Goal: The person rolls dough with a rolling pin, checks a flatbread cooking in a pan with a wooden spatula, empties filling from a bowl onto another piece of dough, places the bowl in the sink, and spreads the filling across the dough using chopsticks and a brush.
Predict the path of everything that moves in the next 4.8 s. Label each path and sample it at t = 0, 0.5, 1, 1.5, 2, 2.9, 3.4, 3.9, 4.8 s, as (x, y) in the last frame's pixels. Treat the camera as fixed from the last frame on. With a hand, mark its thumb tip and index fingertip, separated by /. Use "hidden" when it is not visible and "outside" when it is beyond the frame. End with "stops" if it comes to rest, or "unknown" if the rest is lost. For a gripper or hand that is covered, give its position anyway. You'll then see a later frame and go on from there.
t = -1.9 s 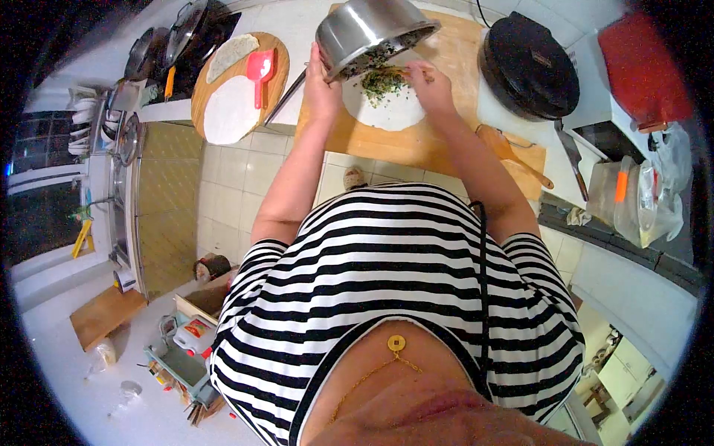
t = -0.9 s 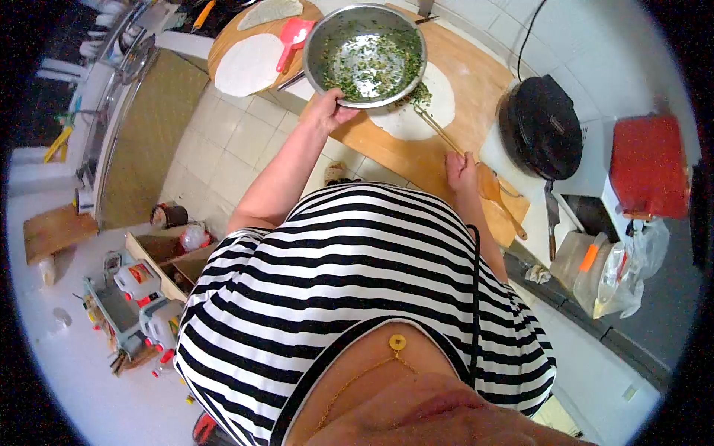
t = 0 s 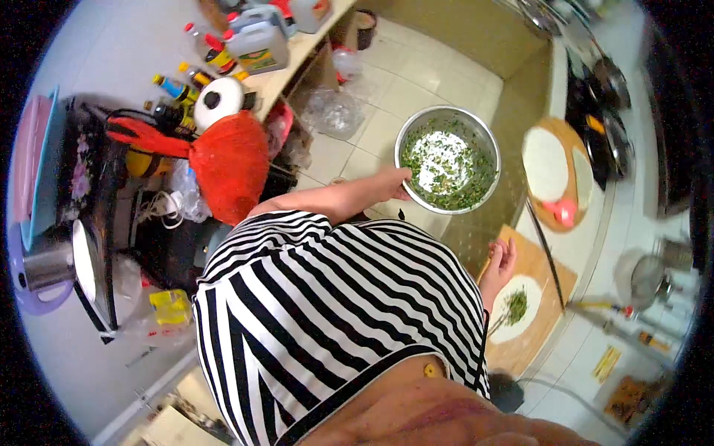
stainless steel mixing bowl: (447, 159) (445, 146) (391, 132) (388, 127) (418, 116) (490, 192) (489, 198) (484, 205) (488, 208)
long brown straw brush: hidden outside outside outside outside (454, 350) (502, 259) (477, 238) (503, 260)
left hand: (411, 174)/(415, 172) (405, 153)/(409, 153) (375, 131)/(370, 124) (373, 126)/(368, 119) (391, 129)/(394, 131) (461, 178)/(461, 174) (467, 165)/(478, 166) (472, 177)/(491, 174) (474, 181)/(494, 182)
right hand: (497, 246)/(508, 237) (313, 34)/(309, 24) (223, 7)/(227, 5) outside unknown

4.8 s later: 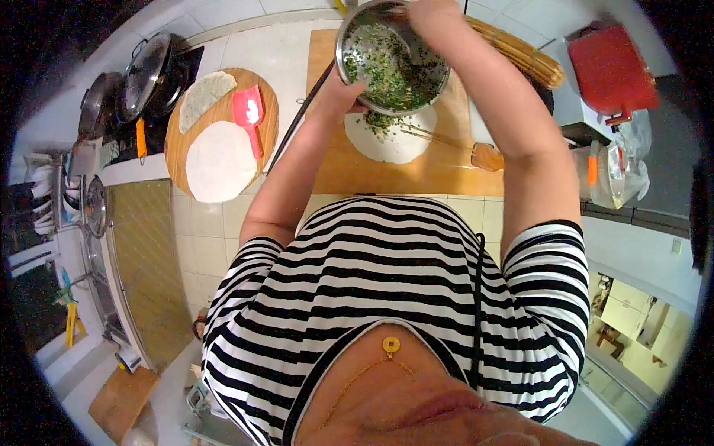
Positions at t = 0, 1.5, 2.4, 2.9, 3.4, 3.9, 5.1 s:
stainless steel mixing bowl: (393, 58) (404, 56) (388, 49) (379, 44) (366, 44) (376, 54) (375, 53)
long brown straw brush: (485, 38) (484, 73) (462, 86) (463, 77) (467, 87) (465, 103) (466, 128)
left hand: (365, 80)/(355, 57) (363, 79)/(358, 61) (354, 77)/(334, 50) (346, 74)/(324, 44) (343, 75)/(314, 45) (348, 82)/(324, 49) (341, 81)/(330, 62)
right hand: (406, 12)/(403, 7) (444, 48)/(429, 36) (426, 63)/(404, 43) (424, 51)/(410, 36) (430, 55)/(407, 37) (426, 67)/(418, 57) (450, 115)/(438, 91)

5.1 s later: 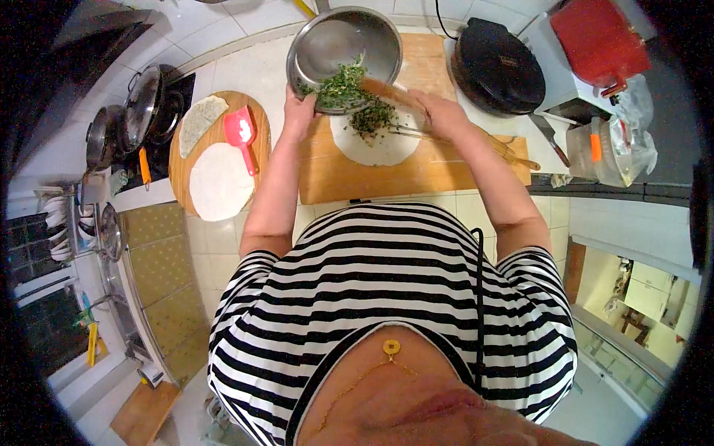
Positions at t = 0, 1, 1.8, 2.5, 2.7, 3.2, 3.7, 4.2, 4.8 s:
stainless steel mixing bowl: (345, 60) (361, 54) (352, 68) (370, 73) (363, 72) (347, 74) (364, 73) (365, 73) (370, 74)
long brown straw brush: (446, 120) (456, 90) (446, 68) (415, 127) (405, 126) (454, 100) (436, 111) (436, 95) (438, 85)
left hand: (315, 93)/(303, 76) (331, 87)/(318, 67) (314, 72)/(295, 57) (336, 81)/(314, 66) (332, 82)/(307, 70) (310, 86)/(287, 64) (324, 87)/(306, 56) (325, 84)/(307, 56) (326, 83)/(314, 54)
right hand: (428, 110)/(412, 87) (428, 72)/(414, 51) (402, 49)/(394, 40) (376, 110)/(364, 101) (377, 115)/(365, 102) (428, 87)/(412, 58) (407, 91)/(395, 72) (414, 65)/(396, 40) (407, 68)/(380, 49)

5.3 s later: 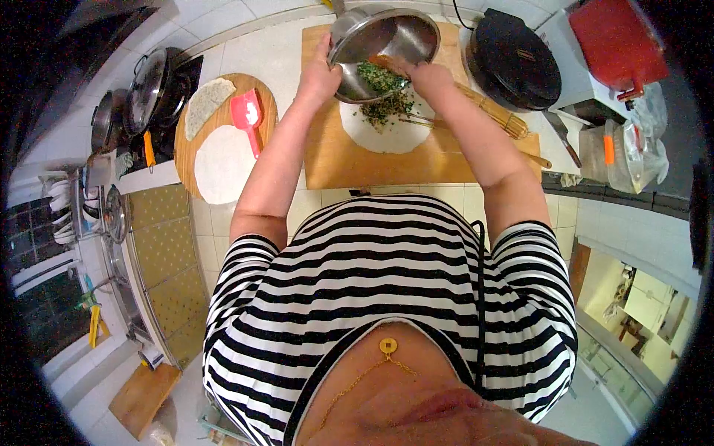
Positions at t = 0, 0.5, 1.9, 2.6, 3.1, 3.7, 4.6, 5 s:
stainless steel mixing bowl: (383, 54) (390, 54) (401, 52) (402, 51) (392, 49) (355, 48) (360, 44) (353, 41)
long brown straw brush: (455, 94) (456, 98) (458, 125) (454, 117) (454, 120) (464, 110) (449, 115) (448, 139)
left hand: (338, 63)/(326, 31) (345, 68)/(335, 33) (351, 77)/(349, 44) (351, 76)/(343, 42) (341, 71)/(328, 38) (318, 75)/(313, 66) (326, 77)/(319, 67) (326, 72)/(319, 64)
right hand: (424, 73)/(409, 63) (422, 77)/(408, 66) (424, 118)/(419, 95) (434, 106)/(413, 86) (439, 110)/(418, 91) (448, 101)/(435, 71) (435, 87)/(447, 63) (436, 129)/(436, 102)

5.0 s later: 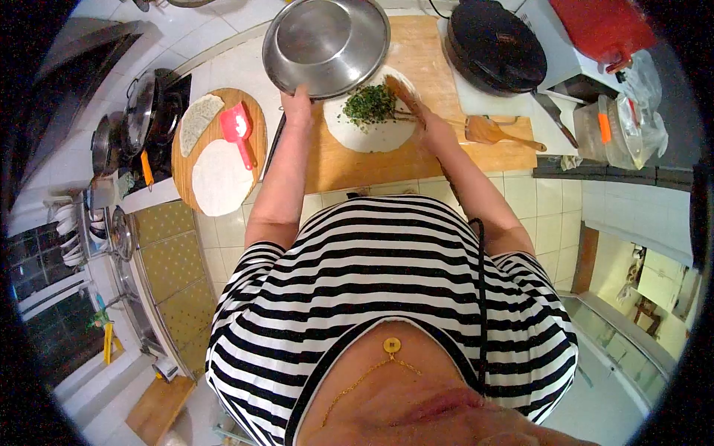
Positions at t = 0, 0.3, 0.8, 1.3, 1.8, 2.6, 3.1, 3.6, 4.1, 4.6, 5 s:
stainless steel mixing bowl: (326, 46) (332, 48) (343, 45) (355, 40) (362, 36) (366, 32) (334, 47) (351, 30) (326, 35) (367, 42) (364, 38)
long brown straw brush: (432, 132) (441, 108) (444, 95) (443, 107) (426, 114) (439, 120) (453, 115) (418, 129) (429, 125) (433, 107) (442, 114)
left hand: (303, 78)/(296, 72) (305, 82)/(300, 73) (305, 77)/(285, 55) (314, 72)/(292, 47) (322, 67)/(313, 55) (323, 69)/(302, 38) (293, 84)/(284, 68) (321, 63)/(316, 55) (299, 71)/(283, 58) (321, 75)/(303, 44) (319, 70)/(303, 40)
right hand: (419, 123)/(415, 95) (431, 102)/(421, 72) (433, 87)/(418, 61) (427, 102)/(412, 77) (415, 110)/(393, 82) (424, 104)/(407, 81) (428, 91)/(432, 68) (403, 111)/(399, 88) (420, 122)/(404, 96) (410, 95)/(394, 69) (419, 103)/(391, 84)

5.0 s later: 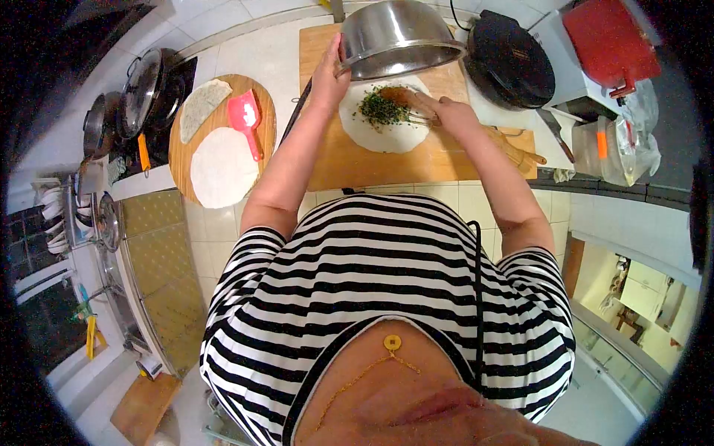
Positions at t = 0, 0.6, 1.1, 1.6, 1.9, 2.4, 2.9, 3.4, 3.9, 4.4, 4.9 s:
stainless steel mixing bowl: (399, 40) (323, 40) (317, 185) (283, 312) (261, 332) (206, 332) (152, 330) (120, 318) (99, 283) (101, 271) (94, 292)
long brown straw brush: (463, 123) (465, 125) (430, 143) (344, 232) (282, 275) (225, 277) (157, 251) (140, 227) (132, 236) (133, 237) (126, 241)
left hand: (348, 65)/(338, 33) (298, 89)/(278, 76) (320, 231)/(304, 221) (305, 332)/(299, 328) (283, 350)/(281, 343) (226, 348)/(227, 343) (168, 341)/(169, 341) (132, 324)/(133, 326) (106, 291)/(99, 296) (108, 280)/(103, 285) (100, 299)/(98, 307)
right hand: (441, 110)/(417, 88) (451, 127)/(436, 99) (421, 149)/(405, 120) (348, 242)/(326, 230) (291, 280)/(271, 270) (231, 283)/(215, 276) (160, 257)/(153, 250) (146, 234)/(140, 224) (135, 246)/(135, 232) (136, 250)/(135, 232) (127, 248)/(127, 237)

